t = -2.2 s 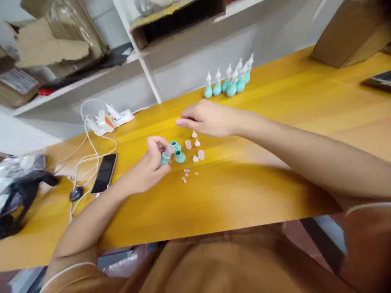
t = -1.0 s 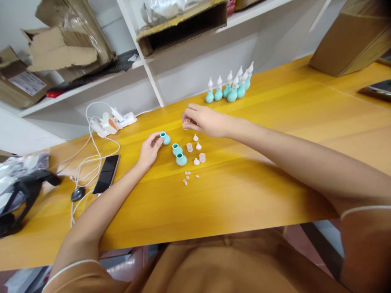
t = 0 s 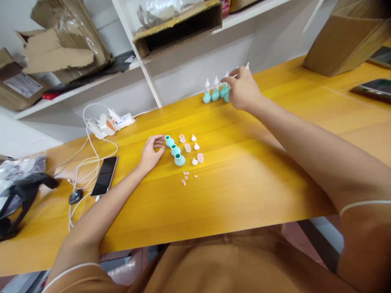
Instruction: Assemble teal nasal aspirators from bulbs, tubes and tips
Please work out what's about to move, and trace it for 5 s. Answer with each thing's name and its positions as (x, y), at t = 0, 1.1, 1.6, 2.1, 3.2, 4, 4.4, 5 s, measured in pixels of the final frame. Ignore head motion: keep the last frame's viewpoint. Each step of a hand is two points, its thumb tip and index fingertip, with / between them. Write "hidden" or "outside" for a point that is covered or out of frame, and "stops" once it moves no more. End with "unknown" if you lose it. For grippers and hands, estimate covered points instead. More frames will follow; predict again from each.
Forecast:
teal bulb: (227, 97) (224, 99) (178, 128) (158, 150) (175, 173) (162, 166) (176, 179) (174, 177)
clear plastic tube: hidden (228, 92) (185, 114) (166, 144) (182, 173) (175, 167) (184, 181) (182, 178)
white nozzle tip: hidden (232, 86) (189, 105) (173, 141) (191, 156) (185, 162) (197, 161) (202, 157)
left hand: (164, 147)/(164, 138) (162, 148)/(163, 139) (161, 143)/(161, 130) (170, 146)/(167, 153) (182, 180)/(176, 170) (178, 170)/(175, 168) (173, 181)/(175, 182) (179, 182)/(174, 180)
right hand: (228, 90)/(223, 82) (230, 87)/(227, 86) (187, 100)/(191, 101) (170, 152)/(171, 143) (193, 166)/(190, 164) (186, 175)/(185, 164) (197, 176)/(200, 165) (206, 165)/(202, 162)

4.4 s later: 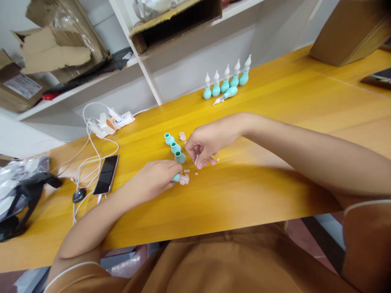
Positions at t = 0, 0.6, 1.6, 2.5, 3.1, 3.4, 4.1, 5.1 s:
teal bulb: (176, 177) (174, 175) (166, 154) (148, 140) (144, 129) (158, 130) (169, 130) (170, 131)
clear plastic tube: (184, 179) (182, 176) (174, 151) (160, 142) (190, 112) (193, 120) (189, 126) (189, 126)
white nozzle tip: (197, 159) (202, 155) (179, 126) (180, 128) stops
left hand: (173, 179)/(175, 180) (180, 180)/(174, 178) (172, 157)/(171, 152) (151, 142)/(152, 136) (141, 126)/(141, 127) (157, 129)/(154, 127) (153, 119)/(162, 122) (159, 118)/(167, 117)
right hand: (197, 174)/(201, 163) (206, 162)/(202, 160) (182, 127)/(178, 127) (140, 124)/(172, 135) (188, 116)/(191, 113) (190, 122)/(195, 117) (197, 126)/(186, 113) (234, 82)/(237, 91)

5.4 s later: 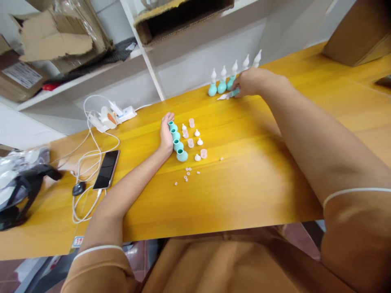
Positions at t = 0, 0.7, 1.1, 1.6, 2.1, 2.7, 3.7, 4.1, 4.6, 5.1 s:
teal bulb: (226, 96) (190, 122) (177, 137) (170, 139) (171, 146) (158, 140) (156, 139) (157, 139) (152, 132) (160, 130)
clear plastic tube: (220, 98) (185, 109) (178, 120) (173, 122) (176, 127) (172, 138) (175, 142) (174, 142) (171, 132) (175, 125)
white nozzle tip: (216, 98) (185, 97) (183, 107) (178, 113) (180, 118) (183, 136) (187, 144) (186, 146) (185, 137) (201, 145)
left hand: (163, 116)/(171, 113) (161, 114)/(166, 112) (187, 119)/(188, 112) (184, 128)/(176, 113) (185, 136)/(177, 119) (180, 142)/(176, 136) (189, 154)/(182, 139) (180, 147)/(181, 139) (185, 141)/(174, 129) (179, 169)/(182, 175)

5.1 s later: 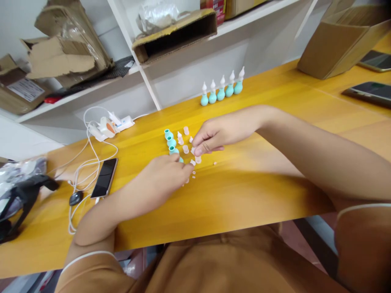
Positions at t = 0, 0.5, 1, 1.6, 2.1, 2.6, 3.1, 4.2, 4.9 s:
teal bulb: (152, 138) (157, 136) (162, 133) (156, 120) (164, 130) (164, 119) (161, 112) (167, 128) (167, 128)
clear plastic tube: hidden (169, 126) (172, 120) (157, 108) (163, 121) (161, 109) (164, 105) (175, 127) (177, 128)
white nozzle tip: (194, 151) (202, 140) (179, 103) (182, 118) (184, 125) stops
left hand: (175, 174)/(179, 180) (185, 174)/(190, 176) (179, 134)/(165, 116) (161, 114)/(157, 108) (166, 125)/(165, 121) (167, 114)/(157, 101) (162, 114)/(152, 95) (166, 130)/(162, 121) (166, 129)/(162, 122)
right hand: (193, 159)/(211, 157) (198, 143)/(219, 138) (183, 91)/(182, 121) (180, 115)/(190, 120) (176, 119)/(188, 121) (157, 110)/(167, 114) (156, 97)/(171, 104) (177, 126)/(175, 122) (190, 96)/(191, 98)

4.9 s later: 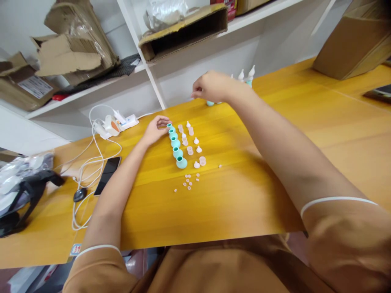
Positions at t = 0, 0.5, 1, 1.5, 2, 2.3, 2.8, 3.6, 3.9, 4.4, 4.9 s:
teal bulb: (219, 98) (219, 98) (220, 99) (183, 143) (189, 149) (184, 161) (187, 156) (191, 147) (188, 152) (185, 153) (183, 155)
clear plastic tube: (219, 90) (219, 90) (222, 88) (193, 130) (197, 146) (192, 159) (187, 178) (202, 148) (199, 154) (193, 183) (189, 153)
white nozzle tip: (220, 84) (220, 84) (224, 78) (198, 121) (203, 145) (199, 157) (209, 147) (208, 151) (206, 156) (206, 154) (214, 151)
left hand: (170, 129)/(167, 121) (163, 125)/(163, 123) (155, 113)/(154, 112) (197, 124)/(197, 133) (199, 155)/(191, 156) (188, 169)/(185, 171) (177, 176)/(174, 182) (208, 154)/(199, 153) (192, 161)/(196, 160) (183, 177)/(182, 183) (183, 160)/(180, 162)
right hand: (196, 95)/(197, 98) (226, 81)/(216, 83) (224, 75)/(218, 75) (199, 115)/(207, 112) (208, 142)/(212, 154) (204, 152)/(214, 164) (212, 141)/(221, 156) (211, 147)/(217, 161) (209, 152)/(218, 164) (206, 150)/(220, 159) (216, 152)/(224, 152)

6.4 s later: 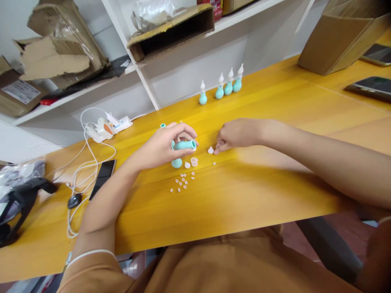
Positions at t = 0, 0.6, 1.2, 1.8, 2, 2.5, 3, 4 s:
teal bulb: (185, 146) (200, 148) (237, 142) hidden hidden hidden (241, 147) (235, 149)
clear plastic tube: (218, 145) (218, 145) (219, 144) (222, 146) (224, 149) stops
teal nasal aspirator with white tip: (203, 94) (203, 94) (203, 94) (203, 94) (203, 94) (203, 94) (203, 94) (181, 117)
left hand: (193, 151)/(195, 140) (212, 156)/(206, 129) (211, 165)/(214, 157) (211, 165)/(215, 156) (214, 168)/(215, 162) (210, 166)/(212, 163) (203, 154)/(205, 152) (188, 125)/(182, 115)
right hand: (215, 155)/(224, 151) (202, 150)/(222, 148) (228, 141)/(251, 135) (224, 147)/(222, 150) (225, 151)/(225, 154) unknown

